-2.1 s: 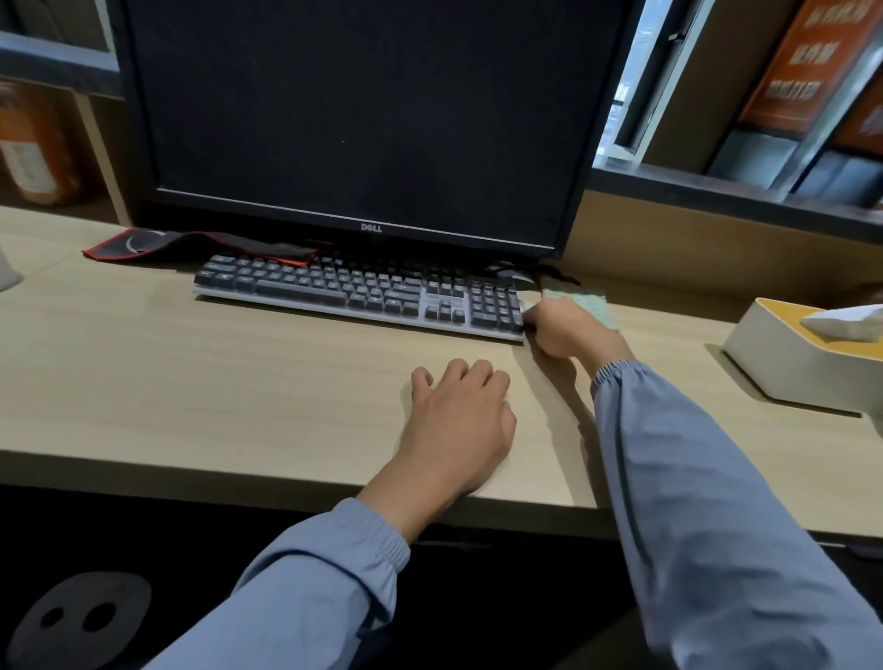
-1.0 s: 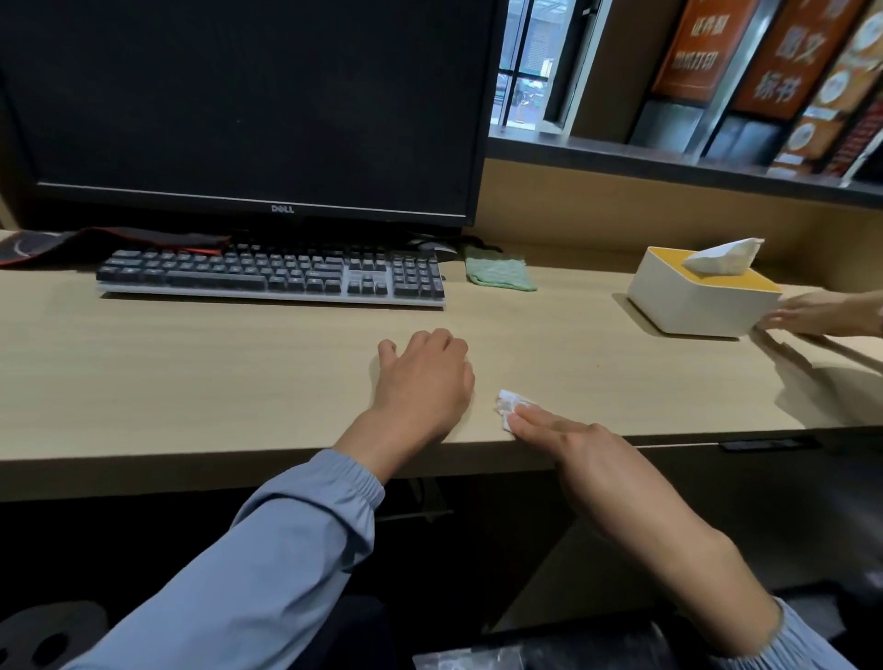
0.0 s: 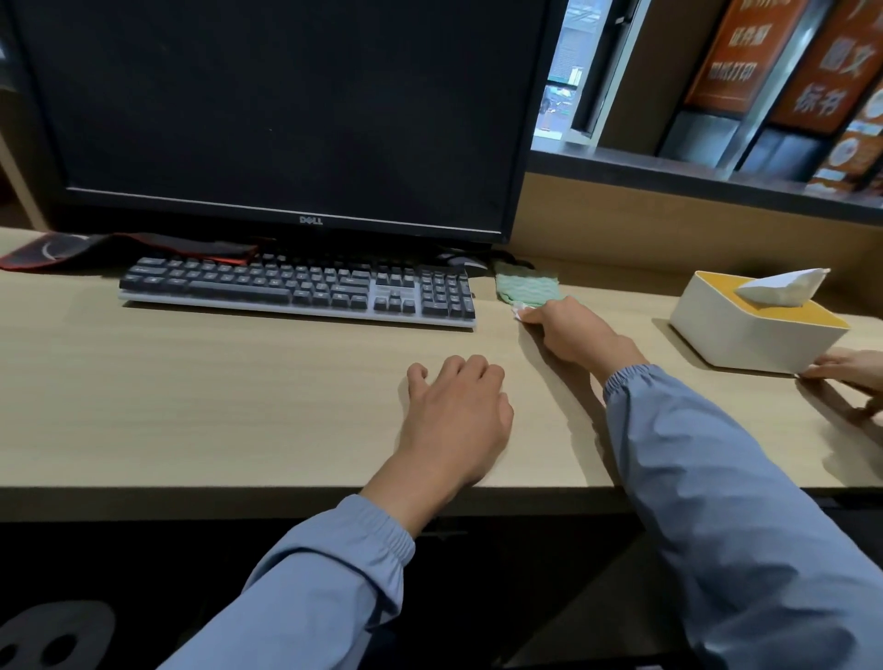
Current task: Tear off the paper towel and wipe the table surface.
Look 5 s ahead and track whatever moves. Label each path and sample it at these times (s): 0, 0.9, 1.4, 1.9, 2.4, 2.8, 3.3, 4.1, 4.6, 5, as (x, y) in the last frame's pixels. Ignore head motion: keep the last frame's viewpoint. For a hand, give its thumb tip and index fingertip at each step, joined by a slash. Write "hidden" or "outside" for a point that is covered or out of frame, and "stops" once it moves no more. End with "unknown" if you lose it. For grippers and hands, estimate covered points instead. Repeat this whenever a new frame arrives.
small folded white paper towel: (520, 312) (564, 429) (592, 468) (591, 429) (557, 329) (556, 318) (600, 400) (623, 418) (582, 322) (569, 302)
left hand: (498, 386)/(497, 376) (500, 392)/(497, 382) (499, 392)/(496, 387) (498, 392)/(493, 390) (499, 390)/(496, 381) (501, 390)/(498, 380) (501, 394)/(497, 382) (546, 379)/(536, 365) (526, 346)/(521, 354) (507, 350)/(515, 354)
right hand: (547, 313)/(518, 307) (605, 481)/(546, 431) (667, 540)/(580, 467) (618, 459)/(576, 414) (577, 328)/(554, 321) (585, 320)/(556, 310) (624, 426)/(586, 387) (649, 440)/(612, 395) (605, 324)/(578, 317) (592, 303)/(567, 299)

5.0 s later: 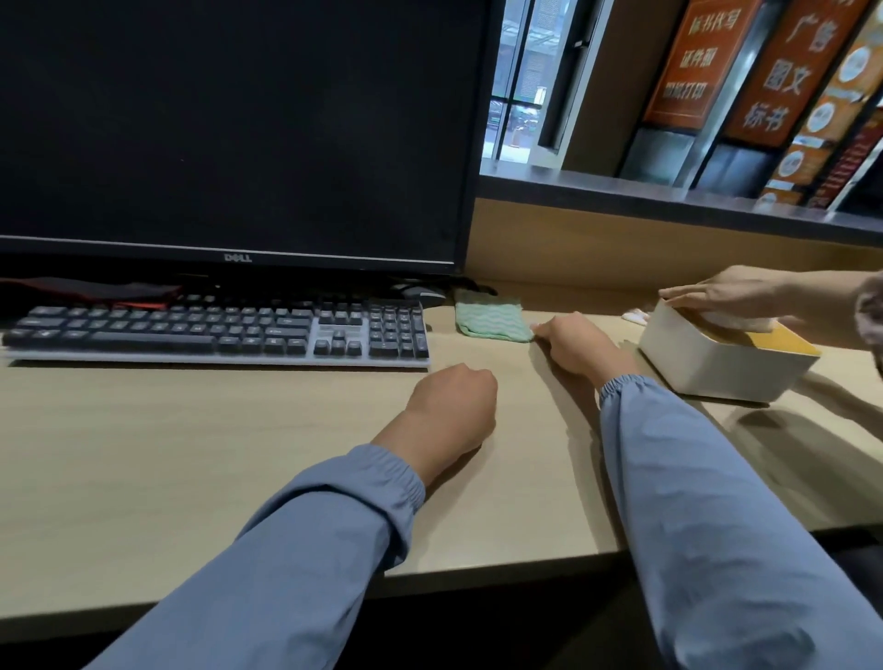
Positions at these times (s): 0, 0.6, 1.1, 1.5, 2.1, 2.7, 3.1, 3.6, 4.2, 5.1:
small folded white paper towel: (534, 332) (566, 387) (609, 509) (466, 524) (502, 523) (580, 528) (403, 538) (62, 570) outside outside
left hand: (465, 393)/(475, 395) (463, 403)/(479, 395) (454, 460)/(465, 446) (337, 494)/(357, 460) (367, 546)/(377, 516) (368, 530)/(376, 506) (260, 524)/(269, 500) outside outside outside
right hand: (556, 332)/(531, 327) (604, 404)/(556, 376) (671, 581)/(597, 500) (503, 604)/(450, 519) (548, 586)/(518, 546) (608, 581)/(602, 545) (414, 596)/(427, 575) (77, 626)/(102, 630) outside outside

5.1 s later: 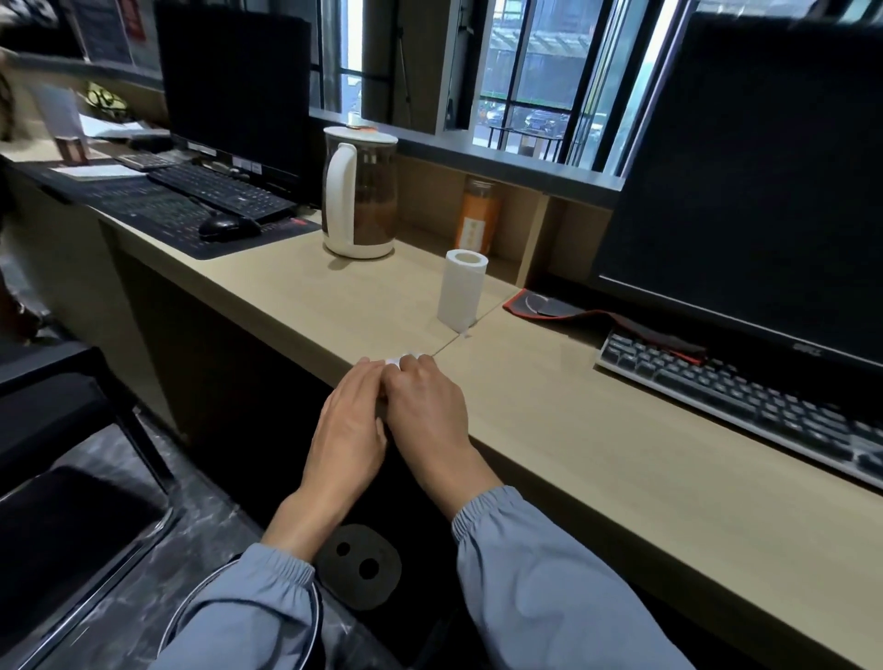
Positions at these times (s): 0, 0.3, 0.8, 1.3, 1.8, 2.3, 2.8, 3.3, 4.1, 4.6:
small folded white paper towel: (392, 363) (401, 375) (497, 428) (490, 405) (495, 328) (488, 323) (443, 365) (515, 386) (541, 341) (581, 443)
left hand: (366, 418)/(384, 366) (359, 426)/(390, 373) (433, 418)/(455, 389) (450, 380)/(454, 365) (439, 356)/(443, 353) (435, 355)/(442, 355) (427, 357)/(439, 348) (472, 360)/(475, 352) (497, 362)/(500, 365) (519, 376)/(522, 366)
right hand: (394, 402)/(395, 399) (409, 381)/(406, 381) (502, 448)/(522, 452) (503, 417)/(491, 427) (507, 332)/(498, 329) (500, 334)/(495, 342) (444, 395)/(439, 391) (525, 393)/(509, 397) (551, 338)/(560, 345) (589, 459)/(577, 449)

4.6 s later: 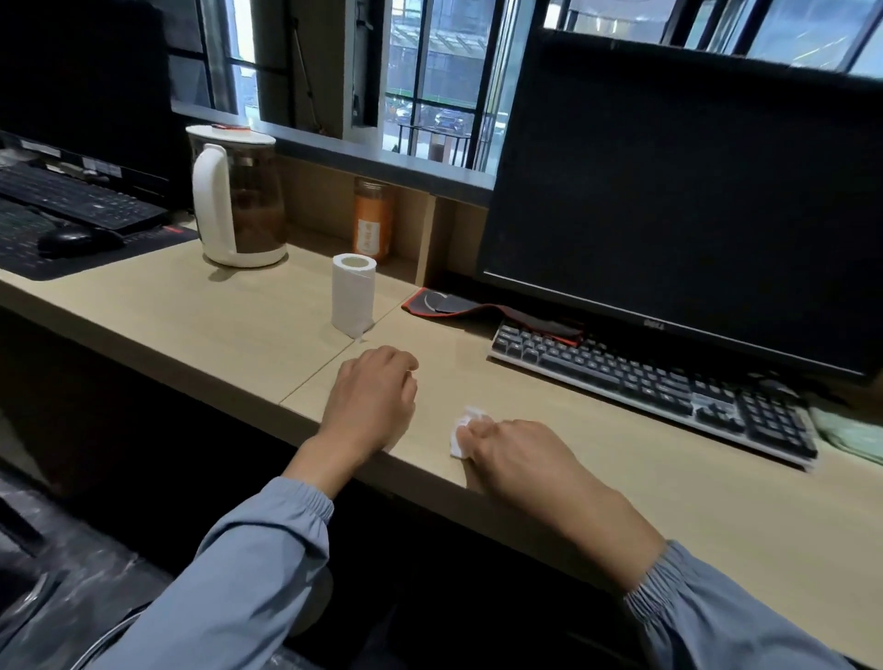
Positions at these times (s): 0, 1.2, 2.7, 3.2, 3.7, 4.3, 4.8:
small folded white paper towel: (466, 431) (526, 427) (622, 508) (598, 412) (794, 473) (879, 582) outside
left hand: (408, 374)/(412, 363) (471, 400)/(473, 388) (578, 436)/(582, 420) (569, 439)/(570, 434) (648, 450)/(652, 437) (738, 486)/(740, 473) (758, 486)/(762, 477)
right hand: (473, 446)/(465, 437) (520, 441)/(512, 439) (622, 535)/(612, 530) (614, 412)/(605, 420) (814, 479)/(782, 477) outside/(867, 590) outside

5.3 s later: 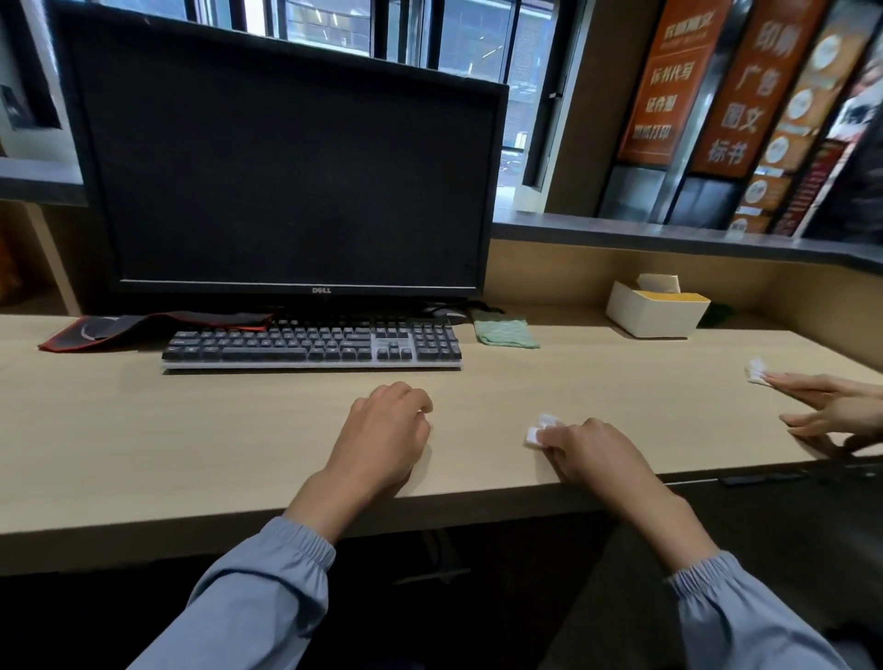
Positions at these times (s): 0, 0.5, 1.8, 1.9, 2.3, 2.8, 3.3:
small folded white paper towel: (542, 431) (366, 468) outside outside outside outside outside
left hand: (421, 408)/(430, 400) (296, 445)/(312, 434) outside outside outside outside outside
right hand: (550, 437)/(528, 433) (382, 479)/(361, 479) outside outside outside outside outside

